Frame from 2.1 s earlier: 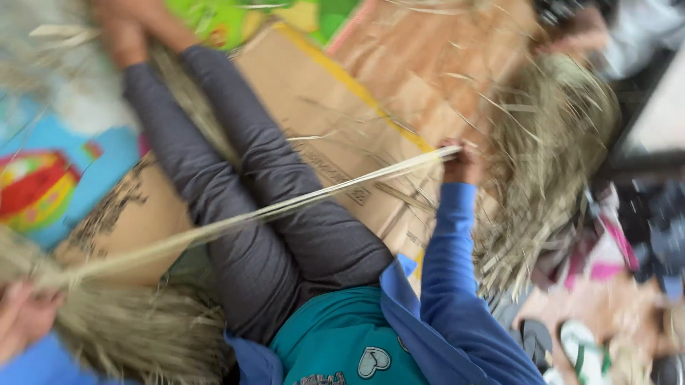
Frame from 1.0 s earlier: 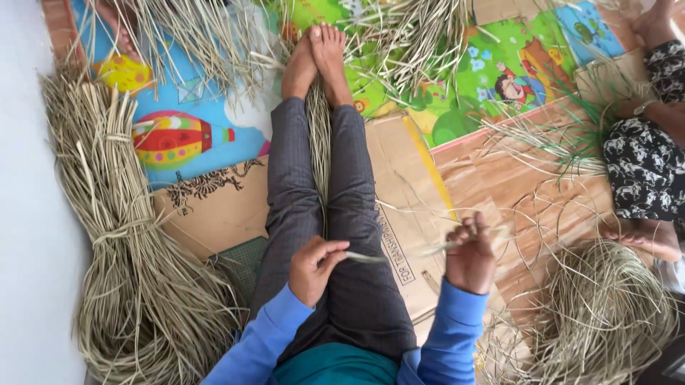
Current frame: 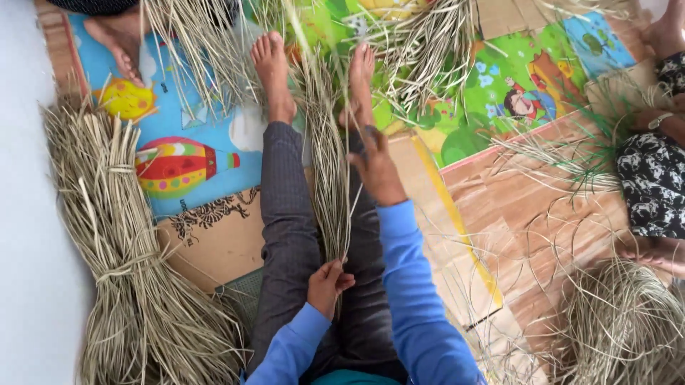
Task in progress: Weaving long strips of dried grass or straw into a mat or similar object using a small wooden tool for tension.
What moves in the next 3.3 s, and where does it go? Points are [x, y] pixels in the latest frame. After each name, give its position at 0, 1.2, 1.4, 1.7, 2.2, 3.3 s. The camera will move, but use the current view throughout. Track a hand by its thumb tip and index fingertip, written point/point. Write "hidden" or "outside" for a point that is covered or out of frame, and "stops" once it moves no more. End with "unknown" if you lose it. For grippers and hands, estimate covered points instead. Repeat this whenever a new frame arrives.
left hand: [339, 266]/[347, 262] [341, 255]/[339, 256] [339, 258]/[334, 260] [323, 253]/[320, 253] [324, 270]/[322, 269] [335, 263]/[323, 243]
right hand: [353, 159]/[364, 131] [354, 194]/[353, 192] [350, 193]/[349, 191] [356, 188]/[353, 185] [365, 177]/[363, 175] [342, 222]/[345, 209]

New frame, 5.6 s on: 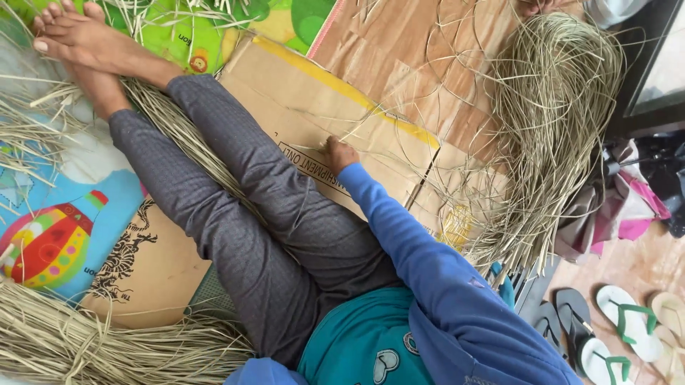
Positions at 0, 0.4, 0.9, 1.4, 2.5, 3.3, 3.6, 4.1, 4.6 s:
flat wooden stick tool: [326, 148] [324, 209] [377, 161] hidden [322, 204] [340, 203] [338, 202] [348, 178] [363, 180]
small bunch of dried grass strips: [351, 128] [353, 166] [259, 205] [201, 150] [280, 188] [305, 204] [308, 197] [303, 195] [297, 194]
left hand: [271, 317]/[267, 291] [310, 219]/[303, 202] unknown
right hand: [325, 152]/[330, 143] [329, 215]/[321, 201] [380, 166]/[374, 156] [476, 86]/[491, 64] [310, 213]/[321, 209] [317, 201]/[324, 200] [325, 186]/[321, 192] [348, 162]/[337, 164] [358, 178]/[345, 185]

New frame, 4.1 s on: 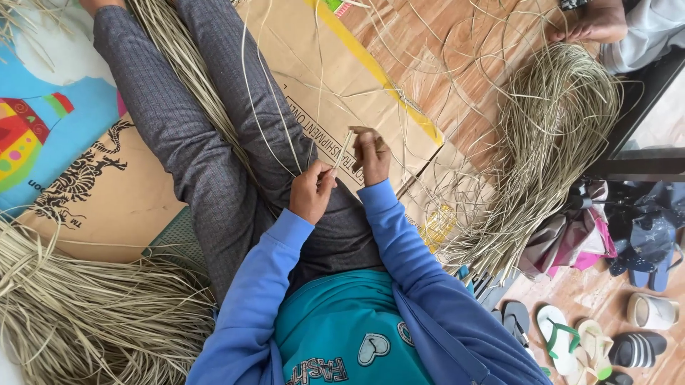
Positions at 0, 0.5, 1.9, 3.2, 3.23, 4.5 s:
flat wooden stick tool: [365, 148] [383, 152] [382, 124] [383, 112] [378, 115] [358, 150]
small bunch of dried grass strips: [316, 155] [307, 153] [325, 148] [329, 135] [331, 133] [324, 121]
left hand: [334, 171]/[333, 175] [333, 172]/[333, 171] [337, 162]/[335, 176] [328, 153]/[335, 166] [331, 152]/[339, 164] [321, 134]/[311, 101]
right hand: [366, 131]/[353, 132] [376, 149]/[359, 154] [375, 102]/[379, 125] [373, 110]/[373, 114] [368, 119]/[369, 109] [342, 157]/[351, 162]

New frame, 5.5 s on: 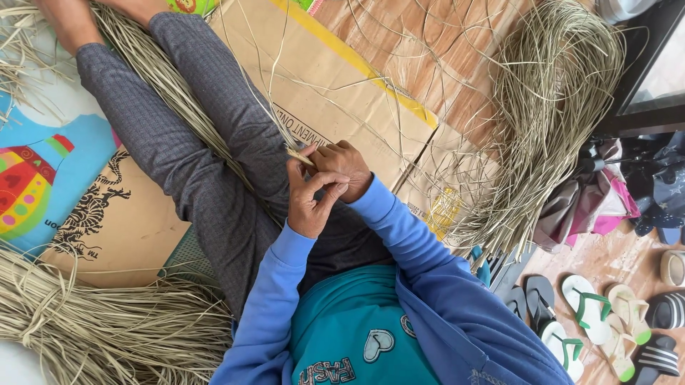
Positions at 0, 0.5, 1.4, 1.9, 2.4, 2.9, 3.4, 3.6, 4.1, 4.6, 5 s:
flat wooden stick tool: [304, 159] [317, 143] [353, 170] [325, 155] [283, 168] [284, 142] [263, 145] [263, 142] [280, 130] [286, 123] [304, 101]
small bunch of dried grass strips: [287, 137] [296, 126] [320, 178] [310, 186] [277, 148] [280, 169] [279, 177] [280, 176] [290, 174] [292, 155] [301, 174]
left hand: [345, 183]/[349, 181] [309, 175]/[296, 161] [314, 193]/[320, 190] [306, 197]/[309, 191] [271, 182]/[286, 186] [278, 182]/[289, 183] [278, 178]/[282, 176] [281, 179]/[284, 178] [289, 177]/[296, 181] [299, 171]/[300, 176] [294, 196]/[302, 204]
right hand: [305, 164]/[316, 163] [308, 159]/[328, 163] [332, 168]/[320, 164] [310, 165]/[316, 168] [262, 181]/[276, 175] [262, 161]/[278, 160] [255, 157]/[281, 155] [258, 157]/[287, 158] [272, 150]/[302, 161] [280, 140]/[307, 151] [299, 112]/[320, 129]

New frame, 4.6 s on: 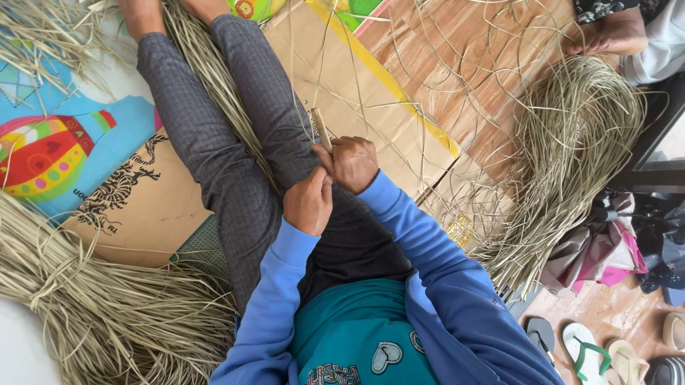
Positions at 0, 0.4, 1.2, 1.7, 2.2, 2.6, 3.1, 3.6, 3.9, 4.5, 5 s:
flat wooden stick tool: [322, 133] [339, 115] [364, 146] [350, 147] [316, 172] [340, 119] [396, 107] [335, 168] [314, 163] [356, 118] [405, 102]
small bunch of dried grass strips: [322, 163] [328, 182] [333, 187] [326, 181] [316, 190] [331, 186] [329, 198] [326, 197] [317, 195] [341, 204] [326, 196]
left hand: [326, 179]/[327, 184] [323, 200]/[328, 210] [323, 203]/[327, 212] [312, 197]/[312, 209] [323, 196]/[323, 203] [319, 209]/[319, 220] [286, 235]/[288, 250] [320, 204]/[318, 212] [319, 203]/[316, 209] [320, 222]/[313, 247] [293, 216]/[296, 223]
right hand: [314, 147]/[337, 162] [333, 124]/[349, 143] [354, 141]/[339, 157] [331, 155]/[346, 159] [308, 174]/[333, 184] [331, 131]/[353, 150] [387, 114]/[400, 131] [318, 170]/[331, 188] [304, 177]/[331, 187] [345, 128]/[363, 148] [386, 100]/[400, 116]

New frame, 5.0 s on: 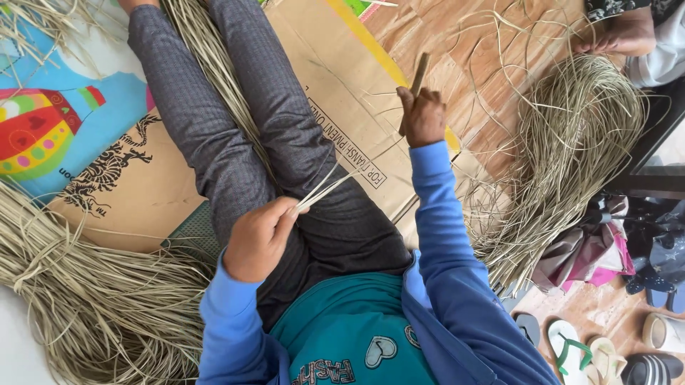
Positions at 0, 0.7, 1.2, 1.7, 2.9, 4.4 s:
flat wooden stick tool: [414, 92] [324, 172] [356, 110] [431, 102] [345, 129] [362, 168]
left hand: [298, 207]/[300, 214] [320, 189]/[319, 199] [328, 203]/[317, 231] [305, 207]/[302, 230] [342, 203]/[334, 224] [337, 197]/[334, 202]
right hand: [395, 88]/[407, 107] [308, 173]/[333, 173] [346, 117]/[362, 137] [412, 98]/[401, 117] [333, 140]/[351, 164] [346, 179]/[339, 190]

